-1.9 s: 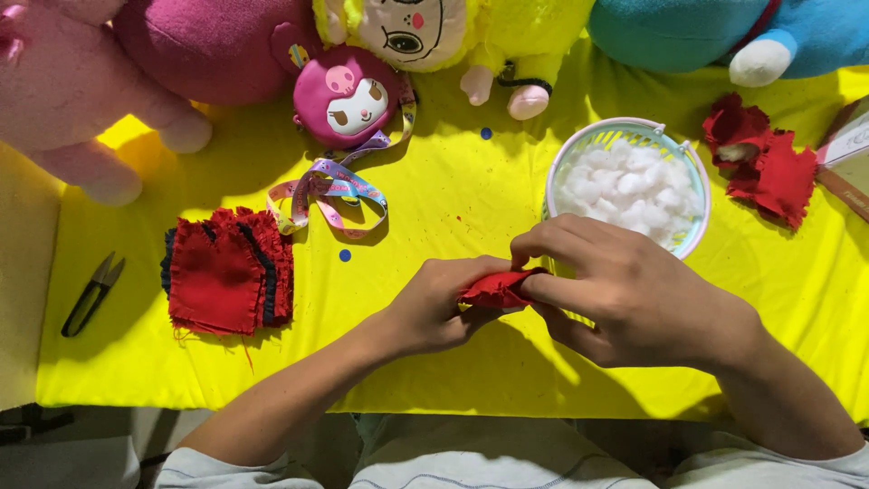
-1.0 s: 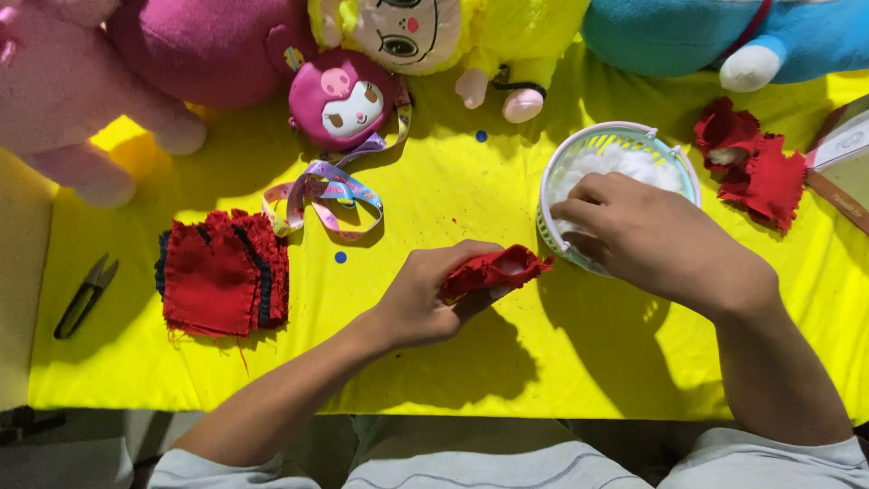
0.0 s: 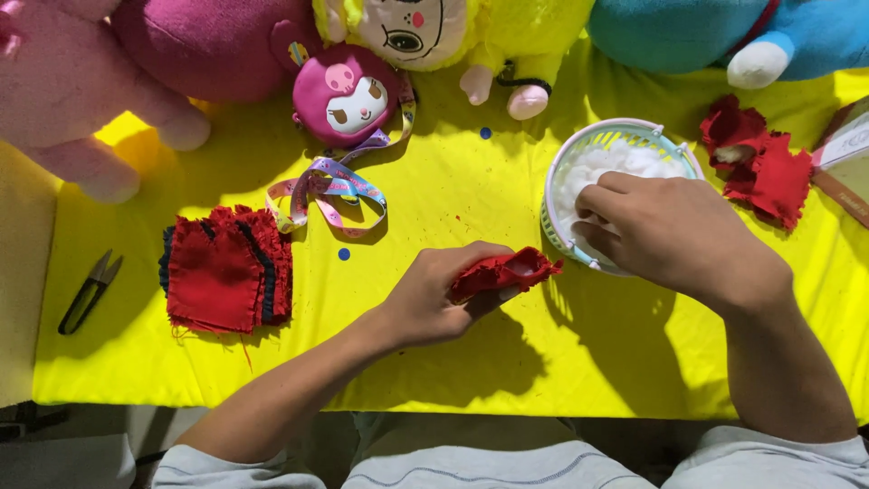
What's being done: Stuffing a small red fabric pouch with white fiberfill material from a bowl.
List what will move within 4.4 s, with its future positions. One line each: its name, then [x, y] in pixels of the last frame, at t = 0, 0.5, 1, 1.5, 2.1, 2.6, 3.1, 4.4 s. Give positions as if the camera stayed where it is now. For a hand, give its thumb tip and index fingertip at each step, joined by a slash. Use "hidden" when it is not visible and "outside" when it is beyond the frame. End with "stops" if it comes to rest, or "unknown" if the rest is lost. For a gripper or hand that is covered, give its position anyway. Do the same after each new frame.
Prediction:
right hand: [584, 230]/[598, 219] [606, 216]/[588, 199] [605, 207]/[604, 190] [596, 200]/[595, 186] [606, 205]/[606, 188] [608, 200]/[602, 188] [613, 198]/[589, 177] [547, 279]/[535, 265]

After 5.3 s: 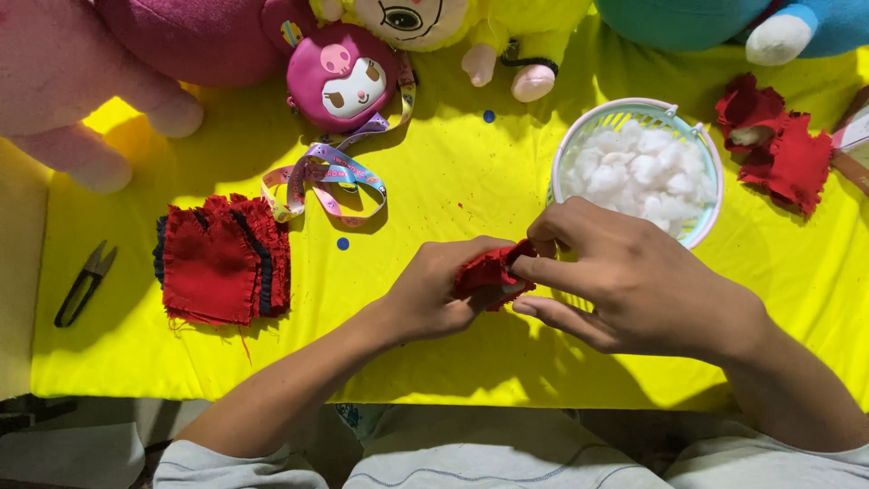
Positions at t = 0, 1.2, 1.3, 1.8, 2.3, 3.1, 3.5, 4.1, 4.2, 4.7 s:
small red fabric pouch: [494, 273] [498, 274] [498, 272] [502, 273] [510, 266] stops
right hand: [523, 302]/[513, 264] [538, 279]/[533, 255] [539, 283]/[529, 258] [551, 281]/[546, 255] [600, 193]/[601, 166] [626, 190]/[620, 176] [618, 191]/[616, 171] [622, 185]/[620, 170] [620, 185]/[621, 170] [631, 172]/[627, 166]

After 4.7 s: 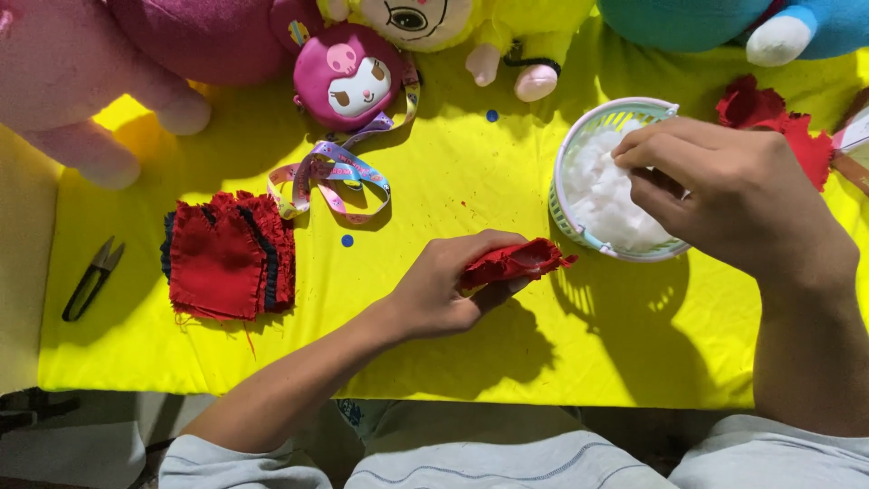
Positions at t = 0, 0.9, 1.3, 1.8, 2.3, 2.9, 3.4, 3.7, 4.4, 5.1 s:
tuft of white fiberfill: [641, 176] [620, 165] [618, 170] [618, 170] [626, 139] [642, 148] [633, 141] [625, 151] [611, 154] [529, 256]
right hand: [633, 170]/[630, 163] [627, 182]/[609, 142] [634, 181]/[611, 158] [643, 171]/[619, 162] [629, 150]/[630, 137] [631, 159]/[623, 144] [642, 148]/[628, 127] [639, 154]/[618, 141] [625, 162]/[619, 146] [547, 270]/[537, 257]

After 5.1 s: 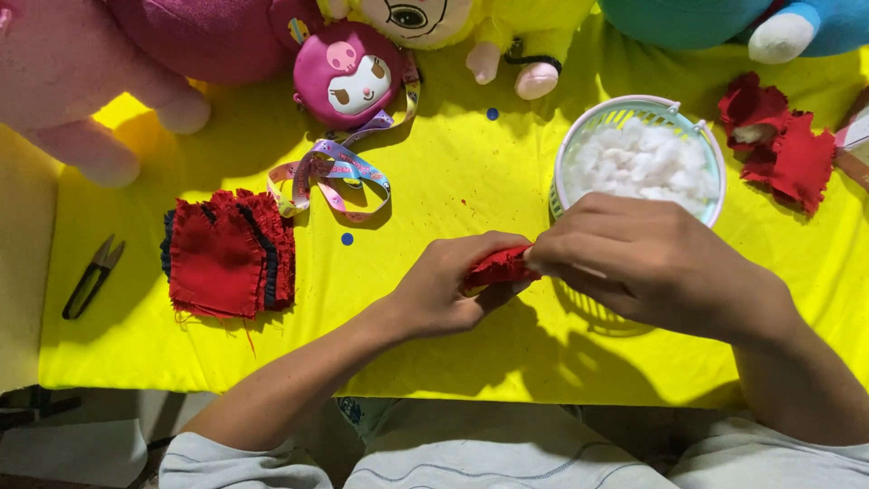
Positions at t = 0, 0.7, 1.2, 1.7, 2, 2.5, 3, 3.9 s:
left hand: [515, 289]/[529, 250] [505, 286]/[525, 244] [517, 287]/[525, 244] [516, 291]/[526, 249] [514, 293]/[528, 253] [510, 293]/[523, 257] [509, 284]/[520, 250] [509, 271]/[512, 238]
right hand: [547, 269]/[536, 256] [535, 265]/[534, 251] [536, 276]/[519, 252] [543, 291]/[524, 270] [546, 298]/[520, 269] [546, 298]/[529, 268] [550, 280]/[532, 255] [600, 212]/[598, 198]

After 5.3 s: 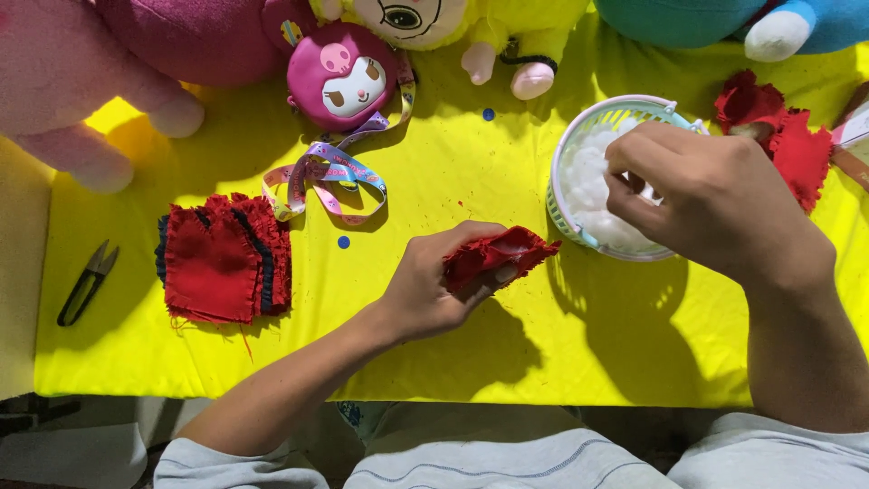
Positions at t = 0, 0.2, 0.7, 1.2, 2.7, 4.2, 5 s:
small red fabric pouch: [497, 258] [498, 256] [499, 258] [500, 259] [496, 278] [498, 276] [503, 278]
left hand: [510, 278]/[510, 236] [512, 278]/[510, 238] [512, 278]/[511, 239] [512, 280]/[512, 242] [512, 297]/[527, 258] [509, 293]/[514, 263] [508, 291]/[516, 259]
right hand: [618, 172]/[633, 182] [614, 175]/[603, 168] [589, 193]/[614, 185] [608, 185]/[592, 178] [534, 276]/[527, 266] [515, 307]/[510, 282] [541, 295]/[534, 274]

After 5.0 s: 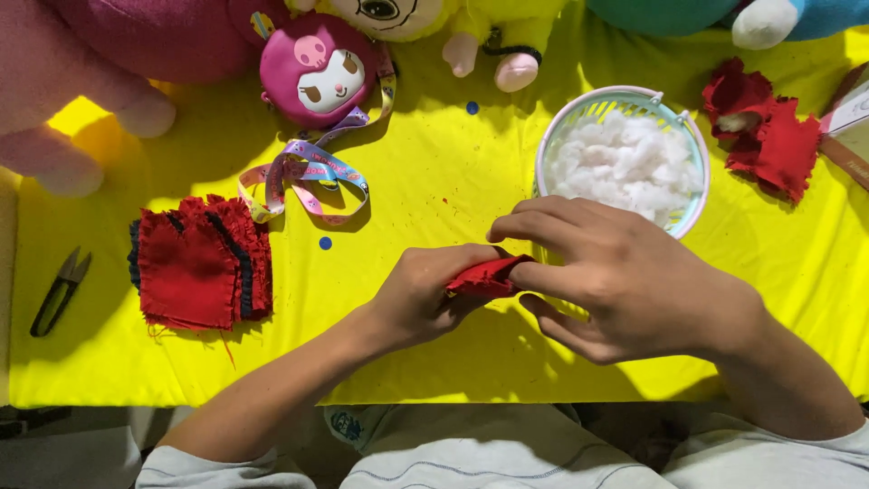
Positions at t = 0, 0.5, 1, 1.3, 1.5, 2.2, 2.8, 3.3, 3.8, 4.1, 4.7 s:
left hand: [494, 291]/[501, 258] [479, 279]/[498, 254] [506, 298]/[505, 250] [496, 285]/[507, 256] [488, 280]/[502, 253] [501, 299]/[512, 260] [493, 288]/[506, 249] [493, 289]/[508, 249] [499, 303]/[503, 260] [493, 303]/[503, 269] [494, 290]/[504, 253]
right hand: [525, 296]/[517, 275] [522, 278]/[534, 272] [533, 271]/[530, 258] [531, 271]/[547, 272] [530, 283]/[537, 275] [527, 303]/[536, 283] [527, 287]/[517, 263] [528, 295]/[515, 268] [508, 313]/[500, 282] [513, 322]/[482, 285] [536, 286]/[525, 264]

